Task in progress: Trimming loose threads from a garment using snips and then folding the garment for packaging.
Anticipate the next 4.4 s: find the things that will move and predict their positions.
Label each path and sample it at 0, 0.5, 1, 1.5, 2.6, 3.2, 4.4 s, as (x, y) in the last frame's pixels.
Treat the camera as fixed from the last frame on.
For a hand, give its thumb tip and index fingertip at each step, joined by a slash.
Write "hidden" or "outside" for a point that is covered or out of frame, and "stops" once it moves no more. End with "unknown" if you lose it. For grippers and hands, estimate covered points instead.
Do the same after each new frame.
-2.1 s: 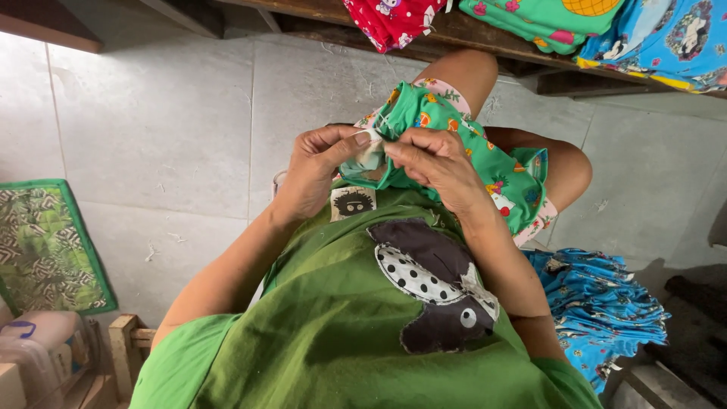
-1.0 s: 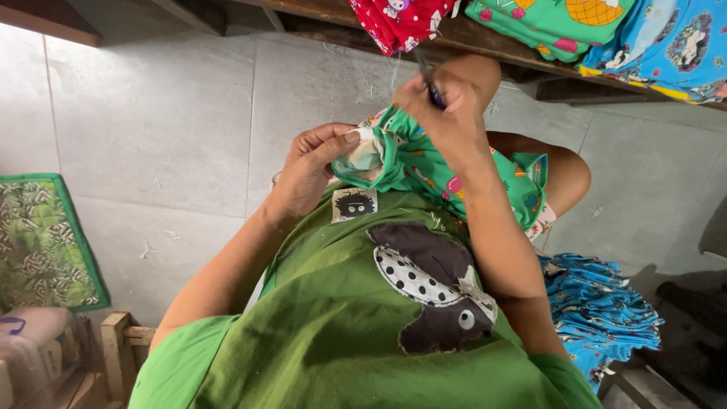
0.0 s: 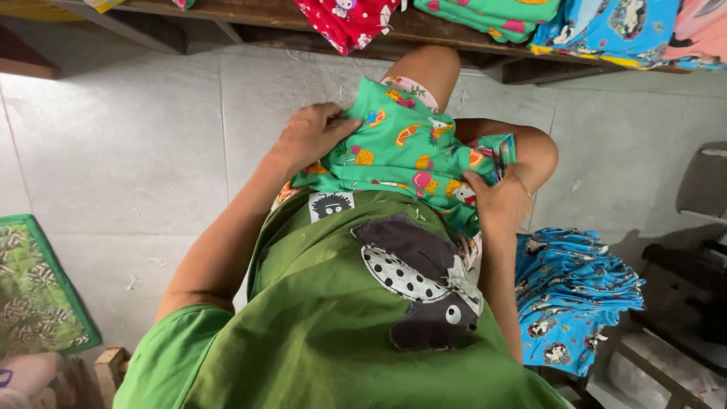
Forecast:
green fruit-print shirt: (398, 153) (519, 158) (433, 161) (422, 150) (412, 155) stops
dark blue thread snips: (485, 135) (521, 167) (555, 196) (525, 122) (433, 107) (414, 120) (428, 97)
left hand: (356, 124)/(344, 119) (366, 114)/(369, 109) (355, 125)/(336, 136) (362, 71)/(364, 56) (371, 131)/(378, 133) (314, 83)/(387, 91) (387, 142)/(396, 126)
right hand: (468, 168)/(501, 167) outside/(708, 275) (530, 192)/(532, 204) (501, 126)/(508, 123) (416, 110)/(415, 109) (386, 136)/(404, 134) (417, 112)/(422, 136)

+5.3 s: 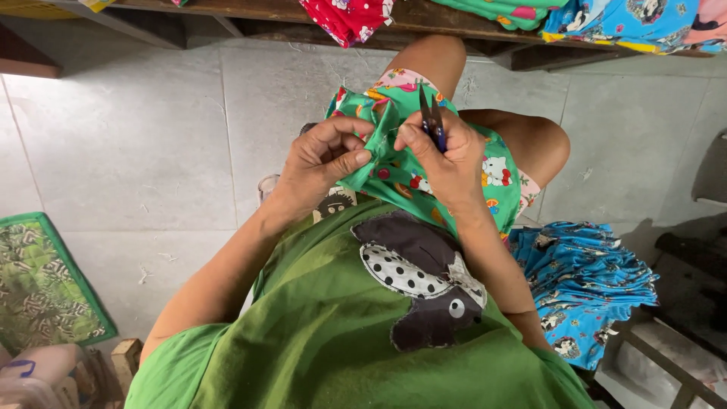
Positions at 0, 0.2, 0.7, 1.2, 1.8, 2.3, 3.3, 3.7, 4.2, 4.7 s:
green fruit-print shirt: (407, 165) (405, 164) (395, 169) (419, 134) (420, 130) (409, 145) (405, 151) (427, 140) (433, 139) (430, 133)
dark blue thread snips: (433, 119) (434, 114) (373, 110) (409, 154) (416, 160) (436, 129) (419, 129) (411, 166) (417, 163) (418, 164)
left hand: (368, 153)/(368, 127) (360, 150)/(362, 124) (350, 156)/(342, 127) (354, 159)/(353, 132) (372, 147)/(373, 153) (369, 142)/(372, 147) (367, 141)/(367, 147) (375, 142)/(368, 145) (380, 145)/(373, 149) (378, 149)/(368, 150)
right hand: (402, 124)/(402, 131) (404, 122)/(404, 134) (348, 131)/(365, 127) (389, 166)/(392, 159) (380, 162)/(388, 148) (404, 137)/(404, 147) (415, 151)/(403, 144) (396, 176)/(402, 174) (401, 169)/(406, 177) (383, 167)/(405, 158)

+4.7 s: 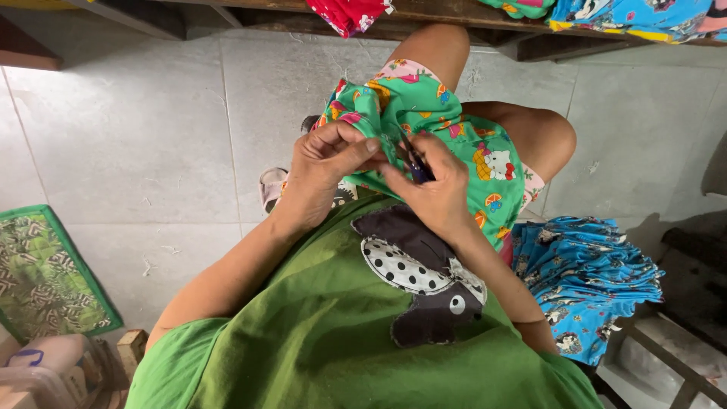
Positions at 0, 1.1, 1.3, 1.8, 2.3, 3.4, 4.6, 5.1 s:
green fruit-print shirt: (429, 127) (412, 132) (411, 132) (420, 123) (442, 161) (457, 190) (719, 297) outside
dark blue thread snips: (415, 160) (437, 130) (440, 126) (424, 153) (554, 65) outside stops
left hand: (376, 144)/(365, 145) (366, 130)/(370, 118) (367, 136)/(371, 123) (371, 144)/(373, 126) (327, 97)/(347, 87) (454, 132)/(474, 121) (590, 215)/(623, 230) unknown
right hand: (381, 163)/(404, 153) (418, 150)/(415, 153) (424, 144)/(420, 147) (387, 157)/(403, 136) (541, 83)/(563, 49) (501, 166)/(516, 174) outside unknown

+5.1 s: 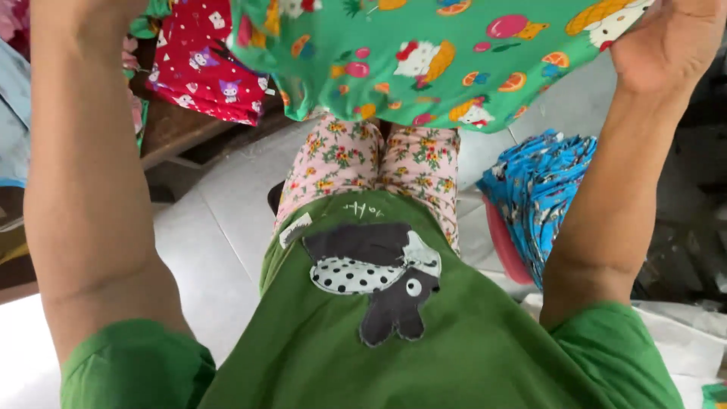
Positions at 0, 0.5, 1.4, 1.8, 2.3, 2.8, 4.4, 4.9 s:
green fruit-print shirt: (402, 59) (381, 40) (422, 60) (433, 120) (437, 139) (445, 138) (378, 169) (378, 169)
green fruit-print shorts: hidden hidden hidden hidden outside outside (624, 101) (473, 89)

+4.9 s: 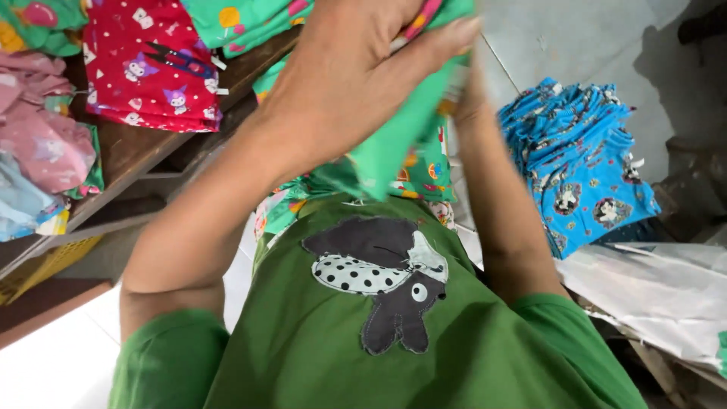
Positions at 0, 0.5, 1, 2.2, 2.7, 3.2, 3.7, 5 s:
green fruit-print shirt: (341, 182) (341, 182) (341, 182) (339, 164) (339, 125) (340, 139) (328, 136) (341, 114)
green fruit-print shorts: (415, 108) (341, 105) (331, 111) (313, 75) stops
left hand: (460, 18)/(394, 40) (290, 100)/(281, 112) (278, 110)/(282, 106) (255, 182)/(255, 162) (252, 130)/(253, 134) (225, 149)/(224, 137) (247, 126)/(238, 104) (254, 114)/(266, 110)
right hand: (487, 0)/outside (423, 110)/(414, 94) (400, 90)/(411, 72) (438, 161)/(431, 151) (429, 135)/(438, 122) (456, 113)/(455, 128) (423, 84)/(422, 67) (461, 106)/(460, 116)

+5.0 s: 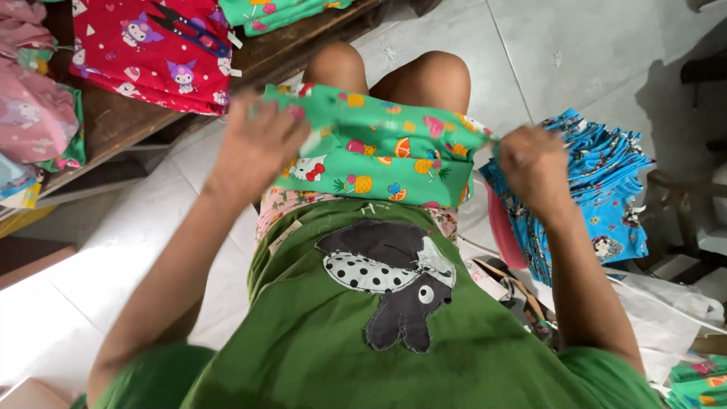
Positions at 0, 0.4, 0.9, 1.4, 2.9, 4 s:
green fruit-print shirt: (381, 139) (360, 153) (357, 156) (305, 164) (274, 130) outside
left hand: (286, 125)/(302, 125) (327, 160)/(334, 141) (399, 195)/(388, 140) (258, 141)/(292, 108) (247, 137)/(263, 124) outside
right hand: (503, 148)/(500, 158) (479, 129)/(475, 143) (461, 152)/(465, 142) (332, 145)/(334, 122) (267, 205)/(247, 175) outside

